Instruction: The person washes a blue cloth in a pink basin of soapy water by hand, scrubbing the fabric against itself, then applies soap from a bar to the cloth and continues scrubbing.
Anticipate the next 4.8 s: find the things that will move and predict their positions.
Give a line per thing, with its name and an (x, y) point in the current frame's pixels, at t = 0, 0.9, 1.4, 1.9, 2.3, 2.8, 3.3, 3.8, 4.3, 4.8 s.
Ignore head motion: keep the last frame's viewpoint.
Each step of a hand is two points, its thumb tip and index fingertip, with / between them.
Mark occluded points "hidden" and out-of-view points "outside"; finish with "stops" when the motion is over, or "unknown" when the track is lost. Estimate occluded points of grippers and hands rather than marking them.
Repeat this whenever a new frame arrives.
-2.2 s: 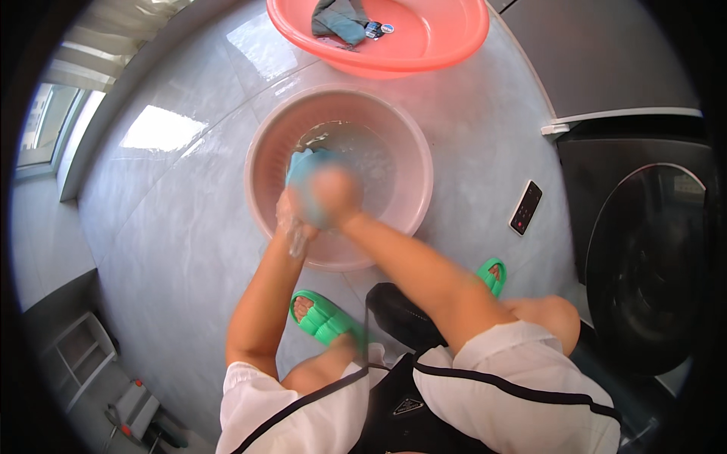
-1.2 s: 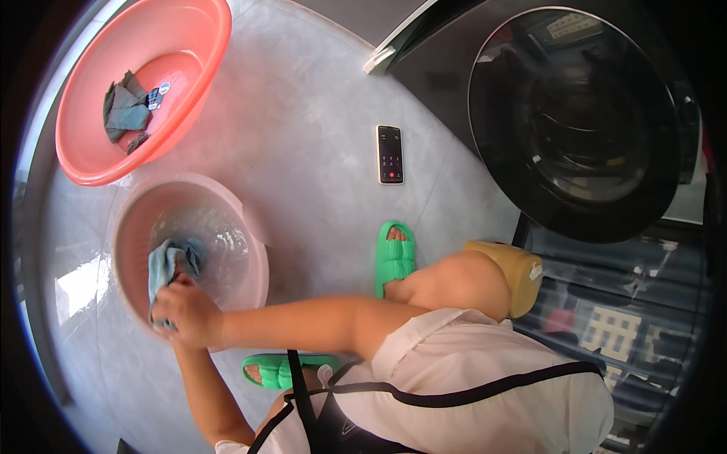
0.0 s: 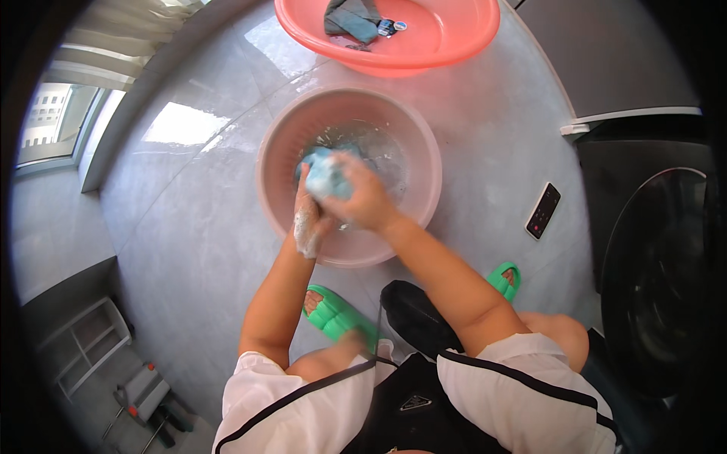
light blue cloth: (326, 174) (313, 182) (323, 183) (309, 188) (314, 190) (324, 180) (360, 180) (323, 197) (329, 182) (330, 187)
left hand: (291, 164)/(317, 163) (277, 159)/(298, 157) (289, 173)/(308, 173) (309, 180)/(322, 175) (277, 163)/(294, 162) (278, 167)/(293, 163) (321, 183)/(331, 183) (283, 194)/(294, 181) (297, 186)/(308, 179) (302, 183)/(312, 175)
right hand: (309, 199)/(316, 171) (320, 178)/(335, 148) (322, 171)/(313, 169) (291, 208)/(297, 199) (334, 163)/(331, 156) (347, 145)/(332, 146) (326, 186)/(333, 183) (328, 179)/(322, 176) (285, 211)/(288, 209) (310, 183)/(318, 183)

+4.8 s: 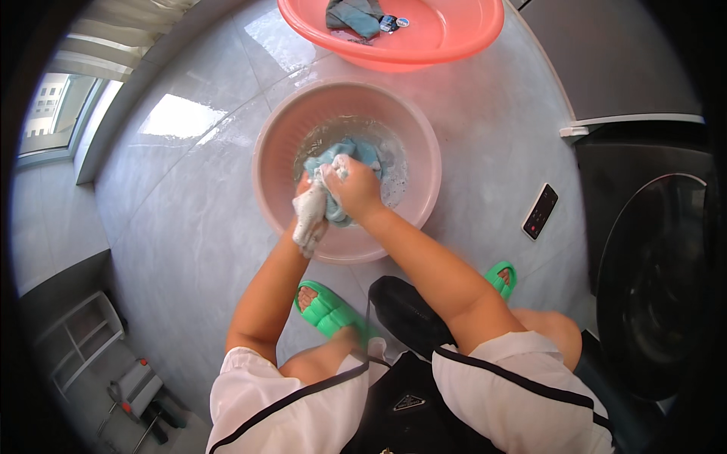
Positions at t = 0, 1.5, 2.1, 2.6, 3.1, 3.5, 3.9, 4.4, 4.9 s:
light blue cloth: (337, 176) (306, 175) (294, 178) (346, 172) (324, 178) (312, 170) (321, 164) (315, 175) (335, 178)
left hand: (308, 170)/(319, 163) (267, 154)/(290, 147) (296, 153)/(314, 159) (339, 188)/(339, 173) (277, 162)/(295, 158) (276, 158)/(281, 145) (300, 175)/(296, 148) (293, 157)/(310, 165) (298, 158)/(316, 158)
right hand: (316, 171)/(325, 171) (319, 158)/(316, 157) (286, 212)/(289, 206) (322, 159)/(332, 159) (344, 150)/(339, 155) (332, 187)/(320, 155) (327, 193)/(328, 172) (286, 210)/(286, 200) (318, 162)/(325, 168)

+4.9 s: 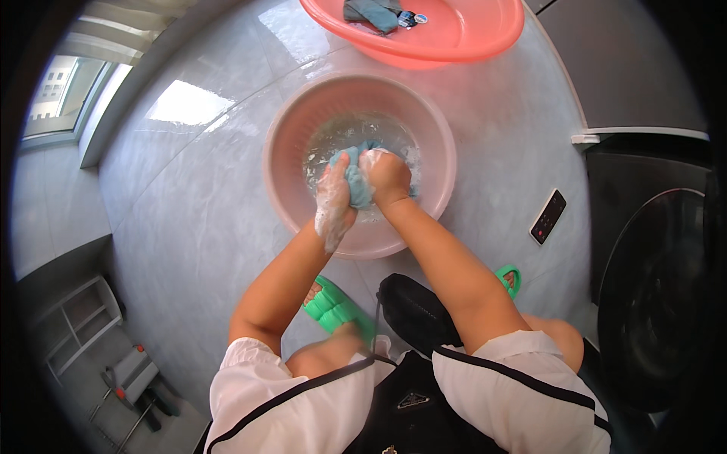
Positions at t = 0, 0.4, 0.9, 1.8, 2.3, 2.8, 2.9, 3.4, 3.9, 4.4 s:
light blue cloth: (358, 175) (338, 156) (365, 158) (334, 180) (338, 171) (357, 176) (331, 178) (355, 166) (345, 171) (372, 161)
left hand: (320, 152)/(338, 153) (297, 146)/(318, 134) (343, 158)/(355, 158) (294, 154)/(315, 150) (313, 174)/(332, 167) (336, 157)/(358, 154) (296, 151)/(322, 144) (301, 151)/(318, 147) (329, 162)/(341, 159) (368, 169)/(357, 152)
right hand: (343, 157)/(348, 164) (330, 185)/(339, 180) (327, 175)/(336, 175) (339, 179)/(336, 180) (313, 196)/(321, 187) (358, 163)/(354, 169) (336, 190)/(333, 182) (364, 180)/(364, 141) (320, 191)/(327, 176) (380, 158)/(373, 160)

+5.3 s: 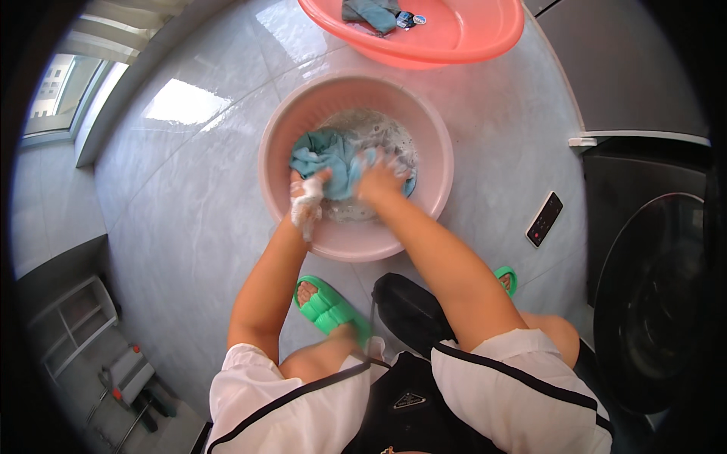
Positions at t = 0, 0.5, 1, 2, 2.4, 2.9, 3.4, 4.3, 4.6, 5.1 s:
light blue cloth: (335, 163) (304, 152) (327, 151) (329, 163) (333, 166) (322, 165) (330, 171) (319, 171) (302, 184) (318, 180)
left hand: (310, 170)/(289, 166) (294, 157)/(294, 166) (307, 154)/(315, 165) (286, 164)/(296, 167) (295, 157)/(314, 158) (293, 163)/(304, 157) (297, 151)/(308, 159) (274, 165)/(283, 174) (276, 156)/(297, 160) (284, 159)/(298, 157)
right hand: (345, 181)/(353, 154) (313, 174)/(305, 147) (331, 162)/(331, 147) (320, 195)/(321, 176) (288, 201)/(291, 181) (333, 141)/(349, 129) (321, 178)/(321, 161) (337, 170)/(338, 145) (291, 198)/(287, 176) (305, 162)/(320, 148)

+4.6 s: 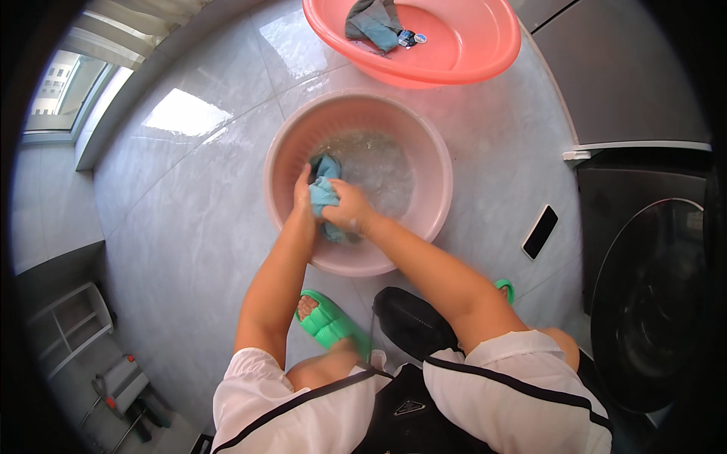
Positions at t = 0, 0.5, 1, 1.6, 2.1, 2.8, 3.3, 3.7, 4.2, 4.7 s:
light blue cloth: (324, 193) (341, 190) (344, 195) (352, 201) (357, 199) (368, 194) (355, 205) (365, 202) (384, 198) (364, 197)
left hand: (299, 165)/(319, 171) (309, 169)/(322, 168) (300, 168)/(318, 158) (307, 187)/(307, 169) (326, 164)/(346, 168) (356, 177)/(360, 176) (316, 159)/(332, 168) (321, 160)/(341, 170) (323, 176)/(337, 189) (343, 173)/(346, 161)
right hand: (315, 206)/(312, 185) (330, 172)/(343, 160) (336, 178)/(345, 142) (368, 183)/(360, 170) (355, 165)/(343, 168) (362, 170)/(360, 162) (331, 187)/(334, 187) (365, 167)/(366, 180) (365, 165)/(364, 158) (362, 177)/(359, 187)

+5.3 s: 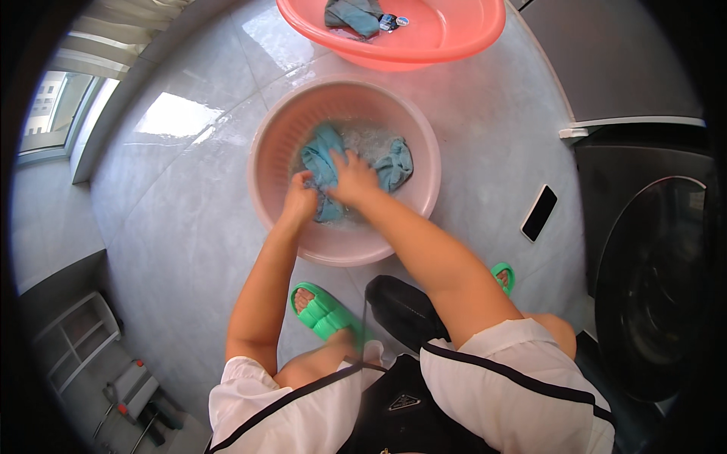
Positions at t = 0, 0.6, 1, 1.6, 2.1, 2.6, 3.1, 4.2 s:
light blue cloth: (329, 166) (305, 188) (316, 172) (311, 157) (302, 173) (324, 157) (315, 182) (335, 170)
left hand: (310, 188)/(310, 173) (285, 169)/(304, 179) (289, 158)/(303, 158) (295, 164)/(311, 178) (289, 159)/(309, 159) (286, 180)/(283, 185) (288, 169)/(312, 172) (298, 190)/(294, 192)
right hand: (327, 181)/(329, 152) (277, 214)/(274, 192) (319, 148)/(329, 137) (331, 176)/(336, 156) (286, 186)/(296, 176) (348, 170)/(359, 133) (318, 203)/(316, 190) (354, 189)/(351, 167)

